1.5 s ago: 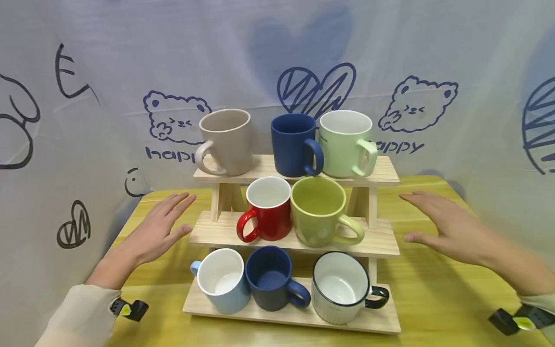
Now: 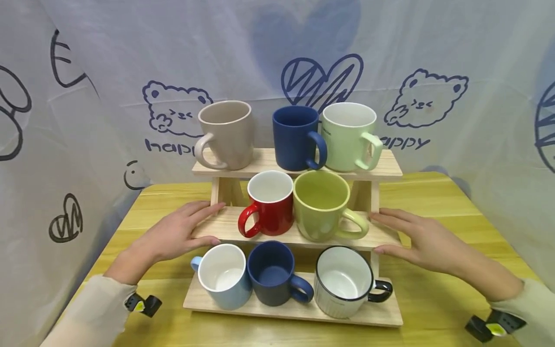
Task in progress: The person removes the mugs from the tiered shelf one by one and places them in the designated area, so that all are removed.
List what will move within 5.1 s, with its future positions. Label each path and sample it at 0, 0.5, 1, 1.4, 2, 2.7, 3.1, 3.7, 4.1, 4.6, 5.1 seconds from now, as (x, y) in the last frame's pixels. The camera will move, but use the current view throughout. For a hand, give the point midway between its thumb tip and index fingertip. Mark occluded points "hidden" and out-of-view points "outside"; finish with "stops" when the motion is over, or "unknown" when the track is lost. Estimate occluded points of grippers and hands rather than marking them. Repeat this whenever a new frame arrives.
wooden tiered shelf: (295, 230) (286, 220) (274, 210) (268, 202) (264, 197) stops
pale mint green mug: (349, 137) (349, 137) (349, 137) (349, 137) (349, 137) (349, 137) (349, 137) (349, 137) (349, 137) (305, 115) (308, 116)
left hand: (223, 220) (217, 220) (210, 212) (205, 204) (205, 199) stops
right hand: (366, 229) (354, 215) (340, 203) (330, 196) (325, 190) (327, 191) (334, 169) (326, 136) (320, 125) (317, 124) (329, 117)

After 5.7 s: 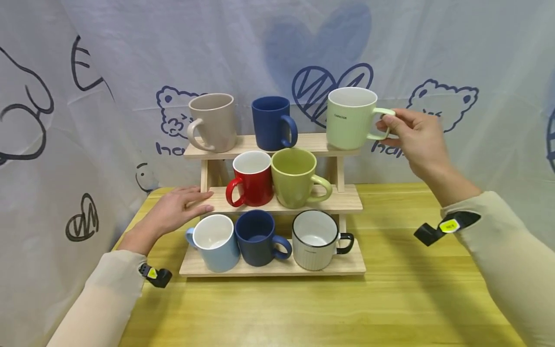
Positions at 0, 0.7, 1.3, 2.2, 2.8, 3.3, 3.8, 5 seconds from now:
pale mint green mug: (350, 119) (395, 128) (390, 150) (374, 182) (368, 192) (368, 193) (364, 201) (364, 201)
right hand: (375, 119) (412, 137) (405, 158) (384, 188) (378, 198) (377, 203) (387, 193) (340, 150)

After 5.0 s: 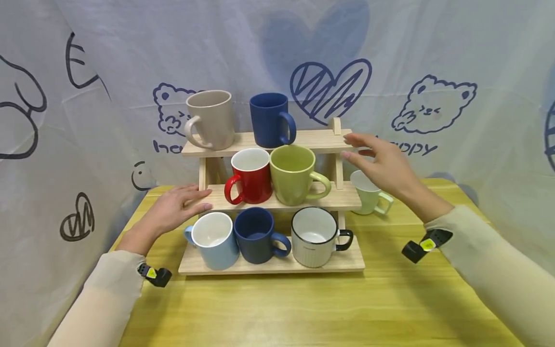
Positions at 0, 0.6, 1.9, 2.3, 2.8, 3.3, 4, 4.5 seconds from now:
dark blue mug: (269, 120) (269, 120) (270, 120) (272, 121) (280, 121) (302, 108) (331, 105) (353, 107)
right hand: (339, 147) (307, 133) (283, 126) (287, 126) (297, 123) (319, 112) (349, 109) (369, 111)

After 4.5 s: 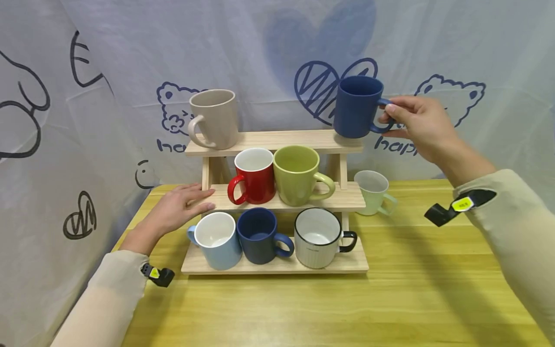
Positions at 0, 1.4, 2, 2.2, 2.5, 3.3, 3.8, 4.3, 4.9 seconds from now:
dark blue mug: (357, 107) (407, 138) (412, 154) (412, 160) (412, 169) (407, 186) (406, 193) stops
right hand: (374, 111) (420, 144) (421, 161) (421, 165) (419, 174) (415, 191) (414, 198) (411, 202) (410, 203)

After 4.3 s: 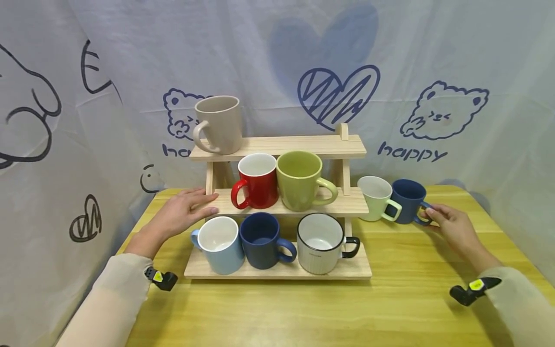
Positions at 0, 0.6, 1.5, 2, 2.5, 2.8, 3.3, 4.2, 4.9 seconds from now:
right hand: (415, 207) (414, 209) (416, 190) (398, 179) (367, 173) (349, 165) (313, 154) (247, 146) (213, 141)

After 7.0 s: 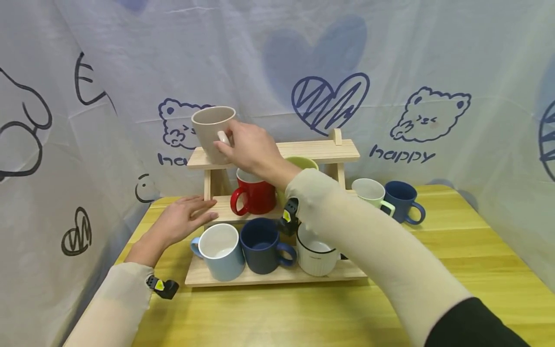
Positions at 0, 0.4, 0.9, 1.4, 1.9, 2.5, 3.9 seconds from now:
beige mug: (215, 135) (217, 135) (221, 136) (226, 134) (247, 122) (285, 113) (373, 116)
right hand: (222, 143) (231, 141) (240, 139) (247, 133) (268, 121) (308, 112) (391, 117)

